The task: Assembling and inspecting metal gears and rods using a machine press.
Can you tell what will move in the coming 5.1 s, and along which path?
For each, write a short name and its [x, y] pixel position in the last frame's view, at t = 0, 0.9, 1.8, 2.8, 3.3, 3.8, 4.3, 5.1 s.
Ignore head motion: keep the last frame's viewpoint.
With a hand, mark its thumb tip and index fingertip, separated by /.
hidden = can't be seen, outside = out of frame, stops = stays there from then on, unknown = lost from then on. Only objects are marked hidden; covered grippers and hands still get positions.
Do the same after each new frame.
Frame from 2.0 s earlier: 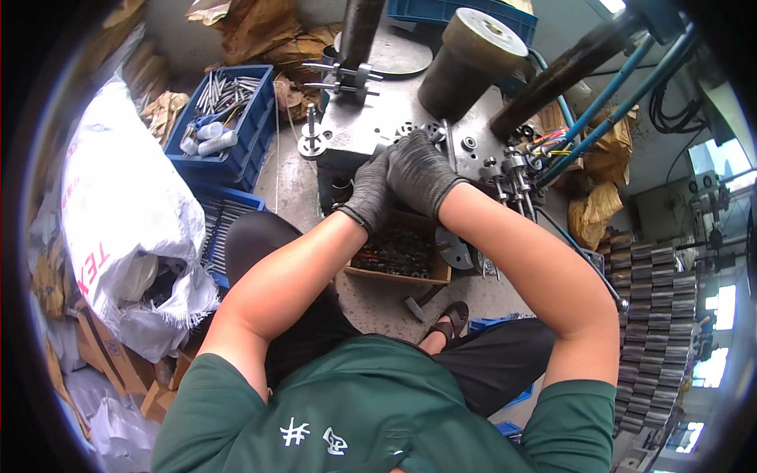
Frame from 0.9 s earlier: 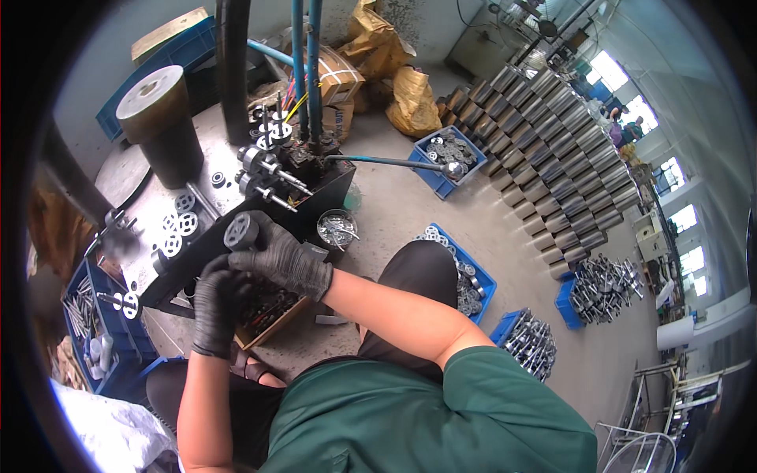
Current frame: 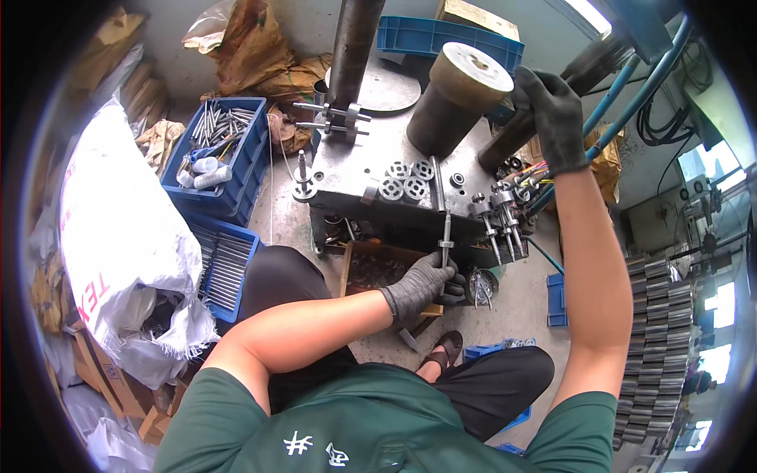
round perforated metal gear: [520, 92] [482, 61] stops
steel shaft with collar: [447, 240] [439, 203] [423, 205] [405, 185] [396, 175] [442, 205] [548, 325] [523, 295]
blue lever with ball knob: [546, 255] [546, 255] [516, 232] [537, 245] [552, 255] [561, 268] [577, 290] [577, 290]
left hand: [453, 268]/[458, 265] [452, 232]/[453, 235] [414, 219]/[415, 218] [410, 169]/[405, 181] [392, 193]/[402, 182] [423, 205]/[434, 201] [491, 308]/[493, 294] [473, 305]/[472, 295]
right hand: [524, 70]/[520, 73] [486, 63]/[497, 56] [578, 296]/[583, 287] [610, 300]/[612, 298] [607, 302]/[614, 298] [604, 303]/[613, 297] [549, 316]/[568, 283] [509, 295]/[524, 283]

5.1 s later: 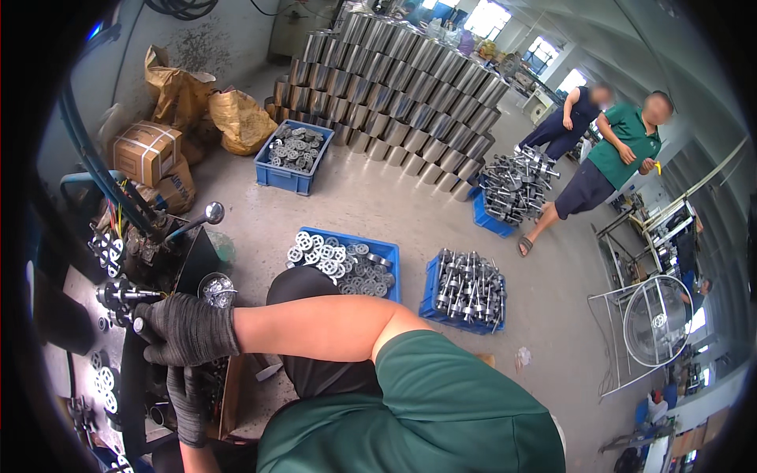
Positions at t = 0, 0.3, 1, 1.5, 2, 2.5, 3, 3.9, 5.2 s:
steel shaft with collar: [156, 339] [154, 342] [129, 379] [124, 360] [127, 360] [126, 357] [116, 360] stops
gear and shaft assembly with bearing: hidden hidden [118, 291] hidden hidden hidden hidden [102, 312] [104, 298]
left hand: [188, 364]/[189, 348] [190, 362]/[187, 345] [130, 358]/[141, 362] [115, 346]/[126, 351] [125, 362]/[130, 354] [144, 362]/[151, 354] [181, 334]/[187, 326] [168, 297]/[174, 289] [137, 289]/[102, 283]
right hand: [157, 356]/[152, 326] [160, 358]/[153, 332] [184, 349]/[165, 328] [175, 355]/[162, 337] [168, 346]/[159, 330] [130, 291]/[133, 278] [125, 296]/[129, 292] [133, 292]/[137, 295] [125, 297]/[129, 286]

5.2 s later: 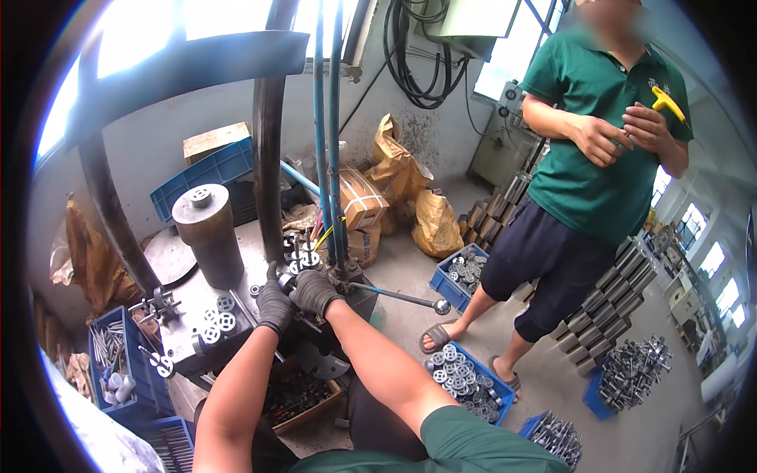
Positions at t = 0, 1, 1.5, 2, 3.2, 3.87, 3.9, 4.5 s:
gear and shaft assembly with bearing: [289, 283] [308, 282] [461, 355] [516, 362] [579, 346] [675, 162] stops
left hand: [302, 293]/[273, 264] [307, 284]/[298, 271] [383, 307]/[386, 282] [476, 358]/[483, 328] [471, 366]/[466, 359] [373, 357]/[378, 344] [349, 352]/[353, 340] [318, 341]/[320, 330]
right hand: [292, 292]/[299, 287] [321, 291]/[317, 279] [429, 361]/[419, 335] [474, 374]/[463, 339] [534, 327]/[527, 312] [456, 317]/[449, 311] [421, 319]/[412, 313] [311, 327]/[308, 325]

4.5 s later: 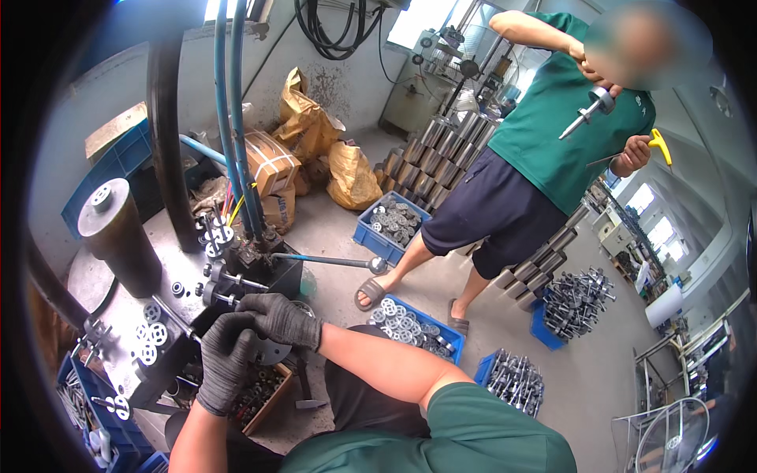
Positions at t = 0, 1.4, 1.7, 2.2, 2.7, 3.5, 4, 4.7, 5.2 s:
left hand: [251, 333]/[251, 319] [257, 334]/[258, 325] [257, 335]/[258, 325] [260, 336]/[260, 326] [261, 338]/[262, 328] [264, 341]/[263, 329] [265, 338]/[264, 327] [266, 430]/[262, 417] [204, 424]/[202, 425]
right hand: [241, 317]/[237, 316] [247, 324]/[245, 320] [247, 325]/[245, 320] [249, 324]/[248, 320] [251, 321]/[248, 319] [255, 324]/[252, 320] [256, 324]/[254, 320] [301, 304]/[294, 298] [301, 304]/[297, 299]

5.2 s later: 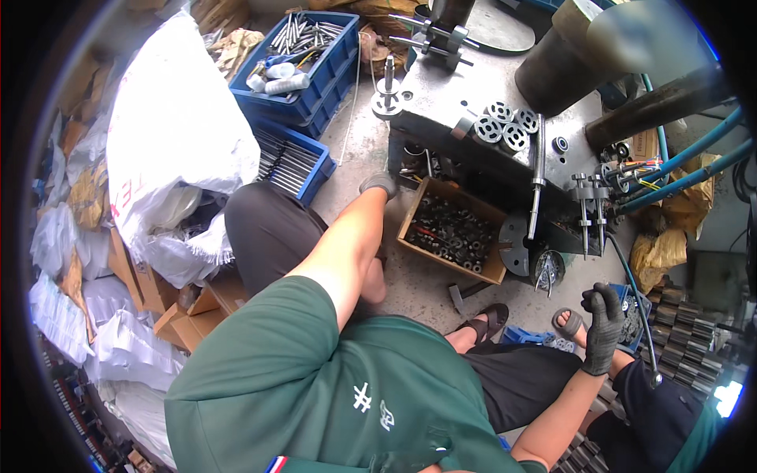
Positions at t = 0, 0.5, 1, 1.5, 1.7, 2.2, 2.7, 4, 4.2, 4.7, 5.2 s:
small round metal bushing: hidden hidden hidden hidden hidden hidden [641, 379] [577, 328] [563, 317] [577, 303] [573, 293]
small metal pin: hidden hidden hidden hidden hidden hidden hidden [574, 309] [574, 302] [574, 286] [571, 284]
left hand: [391, 187]/[386, 184] [398, 176]/[391, 174] [401, 179]/[386, 177] [407, 202]/[406, 198] [416, 234]/[417, 227] [567, 321]/[582, 305] [547, 329]/[566, 321] [556, 319]/[575, 313] [572, 315]/[583, 301] [580, 303]/[581, 289] [570, 296]/[578, 284]
right hand: [595, 295]/[595, 286] [581, 293]/[580, 287] [611, 215]/[616, 206] [584, 255]/[585, 244] [581, 258]/[576, 248] [568, 286]/[559, 281] [644, 388]/[648, 381] [596, 333]/[598, 329] [579, 311]/[575, 304] [589, 297]/[582, 293] [579, 320]/[587, 296]

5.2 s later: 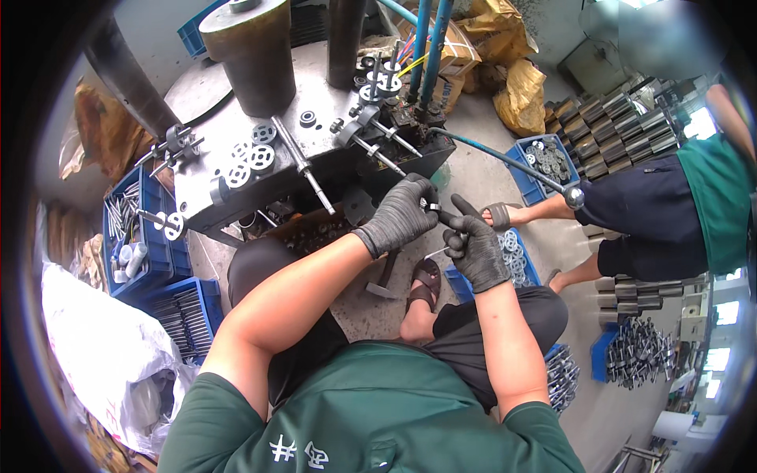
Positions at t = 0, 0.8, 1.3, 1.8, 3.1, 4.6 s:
small round metal bushing: [433, 207] [439, 227] [603, 200] [590, 206] hidden hidden
small metal pin: [423, 203] [427, 211] [439, 219] [446, 221] [448, 221] [436, 216]
left hand: [432, 212]/[430, 197] [435, 221]/[434, 209] [441, 226]/[442, 213] [441, 233]/[444, 219] [439, 236]/[442, 219] [434, 237]/[439, 224]
right hand: [458, 222]/[452, 195] [447, 215]/[442, 214] [611, 201]/[605, 194] [601, 207]/[593, 200] [607, 187]/[600, 193] [591, 208]/[576, 205]

